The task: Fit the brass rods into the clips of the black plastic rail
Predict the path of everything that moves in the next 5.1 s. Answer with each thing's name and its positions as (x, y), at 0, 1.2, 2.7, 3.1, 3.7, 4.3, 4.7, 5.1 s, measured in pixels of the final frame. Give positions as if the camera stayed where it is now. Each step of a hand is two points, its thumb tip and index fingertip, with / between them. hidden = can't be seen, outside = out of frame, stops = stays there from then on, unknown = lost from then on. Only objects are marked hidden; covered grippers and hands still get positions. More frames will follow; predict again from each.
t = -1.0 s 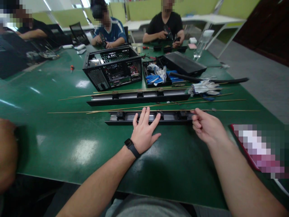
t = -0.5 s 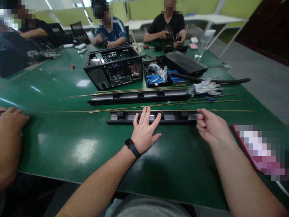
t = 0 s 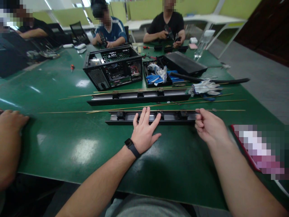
long thin brass rod: (141, 110) (120, 111) (109, 111) (107, 111) (105, 111) (103, 112) (103, 111) (111, 111)
right hand: (195, 106)/(197, 110) (191, 106)/(194, 110) (194, 108)/(195, 111) (192, 108)/(195, 111) (191, 108)/(194, 110) (190, 107)/(193, 111) (192, 107)/(197, 110) unknown

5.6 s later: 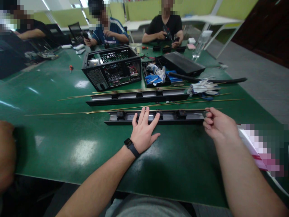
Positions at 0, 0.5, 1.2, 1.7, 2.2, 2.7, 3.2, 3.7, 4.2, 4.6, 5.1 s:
long thin brass rod: (120, 111) (127, 111) (138, 110) (145, 110) (156, 110) (163, 110) (170, 110) (178, 110) (184, 110) (189, 110) (195, 109)

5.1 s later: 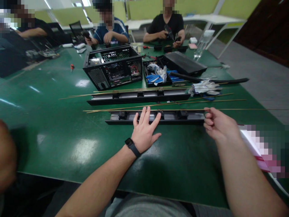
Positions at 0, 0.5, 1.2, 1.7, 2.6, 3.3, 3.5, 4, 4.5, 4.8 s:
long thin brass rod: (196, 109) (200, 109) (207, 110) (204, 110) (199, 109) (189, 110) (181, 110) (175, 110) (168, 110) (165, 110)
right hand: (208, 109)/(206, 108) (207, 109)/(205, 109) (211, 110)/(211, 109) (210, 110)/(209, 109) (205, 110)/(206, 109) (198, 106)/(200, 109) (194, 107)/(196, 110) (198, 107)/(200, 110) (195, 105)/(198, 109) (198, 108)/(198, 110)

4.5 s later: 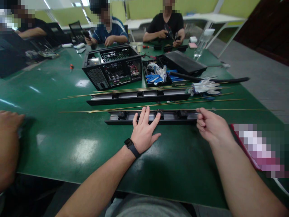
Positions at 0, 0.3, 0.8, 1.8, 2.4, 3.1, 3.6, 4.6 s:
long thin brass rod: (168, 110) (164, 110) (155, 110) (143, 110) (138, 111) (134, 112) (131, 112) (123, 112)
right hand: (195, 105)/(198, 109) (198, 108)/(198, 110) (192, 106)/(196, 110) (196, 108)/(196, 109) (194, 106)/(196, 110) (189, 105)/(194, 112) stops

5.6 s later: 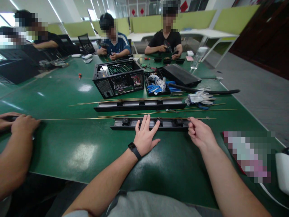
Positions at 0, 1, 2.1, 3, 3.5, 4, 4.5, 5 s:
long thin brass rod: (124, 119) (122, 119) (135, 118) (147, 118) (153, 117) (158, 117) (164, 117) (174, 118)
right hand: (186, 114)/(190, 119) (186, 114)/(189, 119) (198, 114)/(200, 119) (199, 115)/(200, 117) (200, 115)/(201, 117) (200, 115)/(202, 117) (203, 117)/(203, 117) (208, 118)/(208, 118)

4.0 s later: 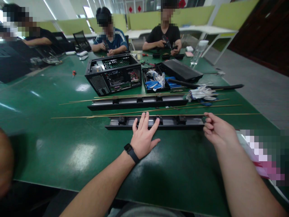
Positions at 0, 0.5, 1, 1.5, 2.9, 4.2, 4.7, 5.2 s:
long thin brass rod: (158, 115) (164, 115) (175, 115) (177, 115) (188, 115) hidden (189, 116) hidden
right hand: (204, 112)/(206, 113) (207, 113)/(207, 113) (212, 114)/(212, 114) (209, 114)/(209, 114) (204, 113)/(207, 113) unknown

